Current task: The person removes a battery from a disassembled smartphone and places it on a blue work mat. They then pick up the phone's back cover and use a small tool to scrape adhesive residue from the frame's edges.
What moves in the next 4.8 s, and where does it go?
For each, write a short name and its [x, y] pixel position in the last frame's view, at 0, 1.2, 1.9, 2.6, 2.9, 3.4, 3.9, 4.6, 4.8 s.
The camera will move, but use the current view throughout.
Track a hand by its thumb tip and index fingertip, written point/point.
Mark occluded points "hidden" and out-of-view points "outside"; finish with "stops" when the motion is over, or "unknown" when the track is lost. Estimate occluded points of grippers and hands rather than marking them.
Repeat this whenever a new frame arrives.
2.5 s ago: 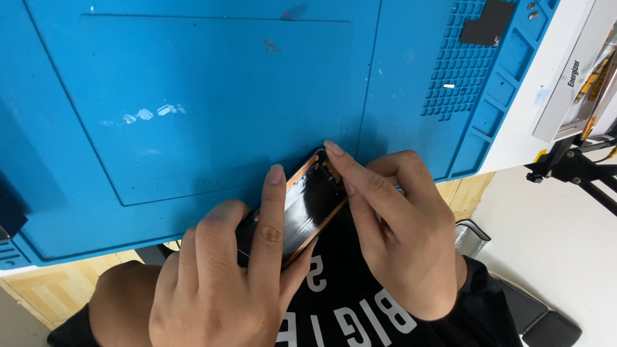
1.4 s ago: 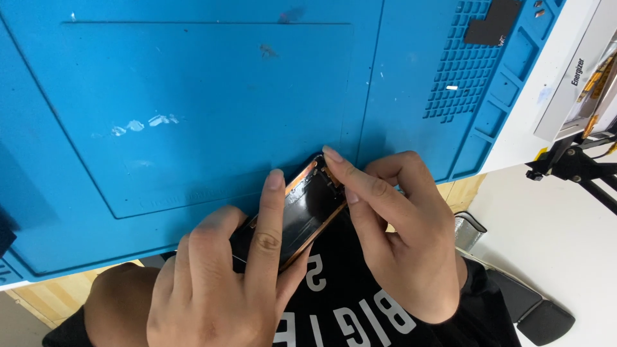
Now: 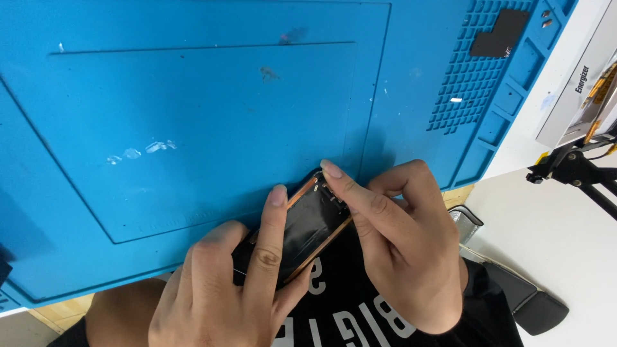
black phone frame with copper strips: [284, 239] [290, 242] [293, 245] [292, 253] [292, 248] [293, 241] [296, 248] [294, 243] [295, 242]
left hand: [309, 250]/[276, 193] [320, 249]/[276, 197] [328, 251]/[278, 200] [328, 260]/[278, 202] [315, 251]/[280, 196] [314, 249]/[284, 189] [333, 253]/[285, 199] [326, 246]/[284, 193] [322, 245]/[286, 191]

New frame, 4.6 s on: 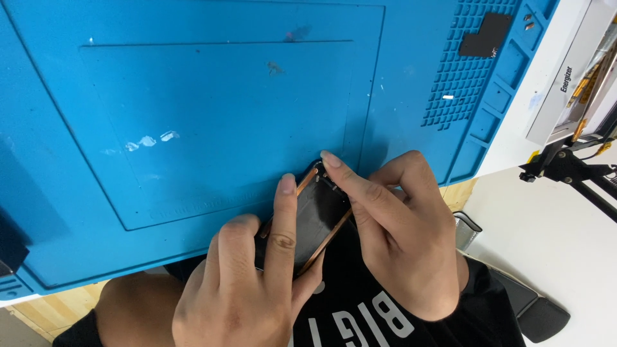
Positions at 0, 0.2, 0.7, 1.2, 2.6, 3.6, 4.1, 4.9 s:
thin green and orange scraper tool: hidden hidden [400, 210] [393, 187] hidden hidden hidden hidden
left hand: [324, 232]/[283, 181] [319, 232]/[285, 178] [326, 230]/[284, 178] [329, 235]/[283, 181] [327, 233]/[284, 175] [310, 240]/[288, 176] [319, 232]/[288, 172] [318, 237]/[291, 172]
right hand: [349, 187]/[335, 160] [350, 187]/[334, 159] [357, 187]/[341, 159] [351, 186]/[336, 161] [345, 191]/[334, 165] [360, 177]/[331, 160] [357, 181]/[343, 150] [352, 179]/[333, 157]

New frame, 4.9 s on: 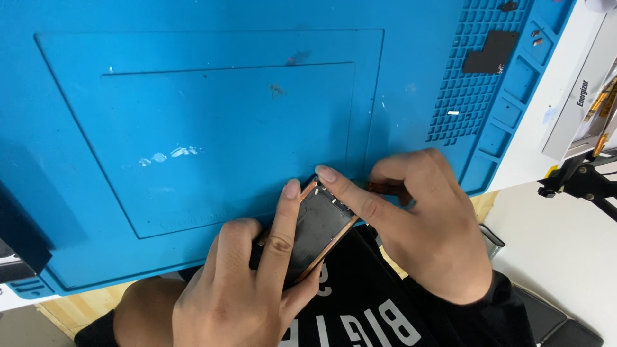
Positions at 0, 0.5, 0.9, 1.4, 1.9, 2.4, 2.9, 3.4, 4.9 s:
black phone frame with copper strips: [292, 241] [292, 241] [292, 242] [292, 239] [292, 241] [272, 269] [278, 243] [271, 226] [212, 245]
thin green and orange scraper tool: hidden [408, 200] [398, 201] [398, 200] [394, 201] [475, 239] [447, 194] [451, 181] [240, 219]
left hand: [317, 251]/[290, 188] [321, 250]/[290, 188] [318, 248]/[291, 187] [317, 244]/[292, 188] [312, 244]/[292, 186] [294, 291]/[300, 226] [296, 281]/[320, 246] [297, 251]/[314, 230] [242, 294]/[258, 255]
right hand: [351, 195]/[330, 174] [365, 204]/[346, 173] [356, 196]/[338, 169] [357, 198]/[336, 171] [356, 200]/[336, 171] [404, 212]/[394, 202] [398, 189]/[368, 178] [407, 162]/[363, 169] [223, 206]/[140, 206]

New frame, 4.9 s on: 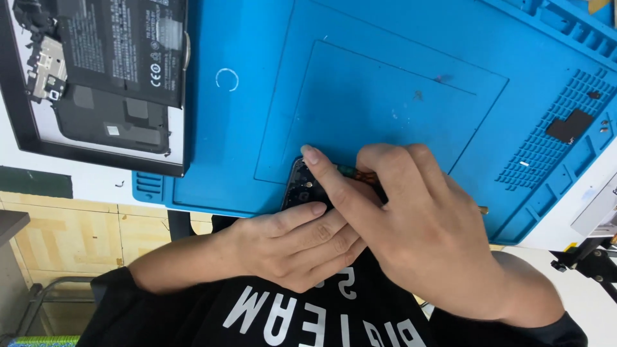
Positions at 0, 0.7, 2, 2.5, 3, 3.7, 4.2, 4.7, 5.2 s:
black phone frame with copper strips: [333, 205] [322, 197] [322, 194] [325, 196] [325, 193] [331, 201] [334, 206] [326, 195] [330, 197]
thin green and orange scraper tool: [390, 186] [385, 179] [367, 181] [366, 186] [381, 180] [374, 189] [366, 189] [375, 177] [393, 173]
left hand: [353, 252]/[369, 226] [337, 247]/[362, 208] [336, 240]/[351, 208] [338, 245]/[352, 219] [343, 238]/[355, 208] [341, 240]/[354, 221] [342, 249]/[351, 230] [345, 235]/[357, 205] [348, 244]/[370, 213]
right hand: [369, 174]/[314, 152] [362, 181]/[324, 154] [347, 166]/[320, 151] [342, 168]/[317, 148] [328, 177]/[323, 149] [353, 168]/[323, 147] [352, 162]/[318, 141] [339, 178]/[319, 144] [352, 189]/[326, 150]

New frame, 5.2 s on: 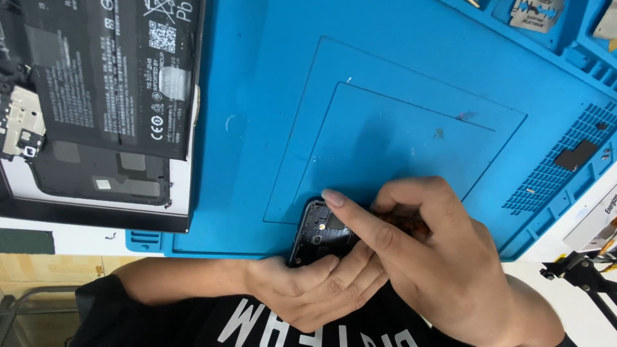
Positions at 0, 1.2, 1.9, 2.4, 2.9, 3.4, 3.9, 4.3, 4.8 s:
black phone frame with copper strips: [342, 245] [351, 238] [410, 339] outside [386, 316] [385, 308] [375, 291] stops
thin green and orange scraper tool: [412, 226] [400, 188] outside [513, 314] [471, 280] [472, 280] [454, 255] [445, 253] [437, 251]
left hand: [364, 298]/[387, 265] [368, 294]/[387, 259] outside outside [381, 336]/[405, 322] [380, 337]/[404, 317] [369, 317]/[390, 301] stops
right hand: [365, 236]/[340, 200] [333, 218]/[368, 195] [561, 343]/[553, 311] [484, 309]/[483, 306] [451, 257]/[438, 246] [466, 255]/[439, 243] [437, 248]/[425, 234] [425, 243]/[414, 231] [420, 245]/[404, 230]

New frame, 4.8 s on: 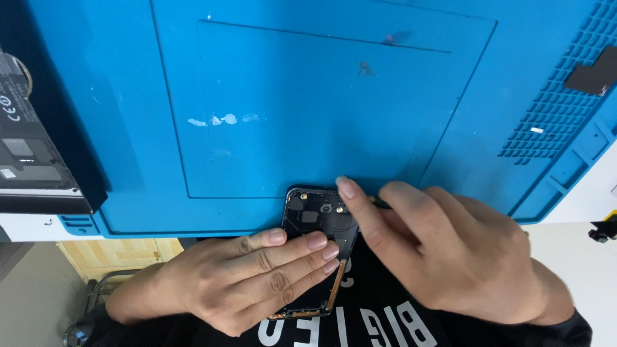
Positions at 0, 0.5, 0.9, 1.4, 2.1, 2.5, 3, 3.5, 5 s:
black phone frame with copper strips: [313, 253] [301, 252] [299, 250] [293, 251] [311, 308] outside [283, 312] [269, 246] [257, 229]
thin green and orange scraper tool: [384, 203] [358, 199] [330, 195] [319, 196] [463, 247] [565, 323] [469, 302] [434, 230] [408, 218]
left hand: [299, 285]/[334, 265] [283, 291]/[321, 266] [288, 286]/[319, 266] [288, 283]/[315, 267] [309, 330]/[335, 310] outside [287, 328]/[319, 337] [296, 305]/[313, 269] [271, 287]/[297, 256]
right hand: [368, 199]/[339, 183] [350, 211]/[320, 185] [335, 204]/[305, 180] [316, 205]/[284, 180] [437, 233]/[421, 199] [554, 295]/[565, 259] [455, 290]/[451, 262] [395, 215]/[377, 192] [393, 198]/[364, 180]

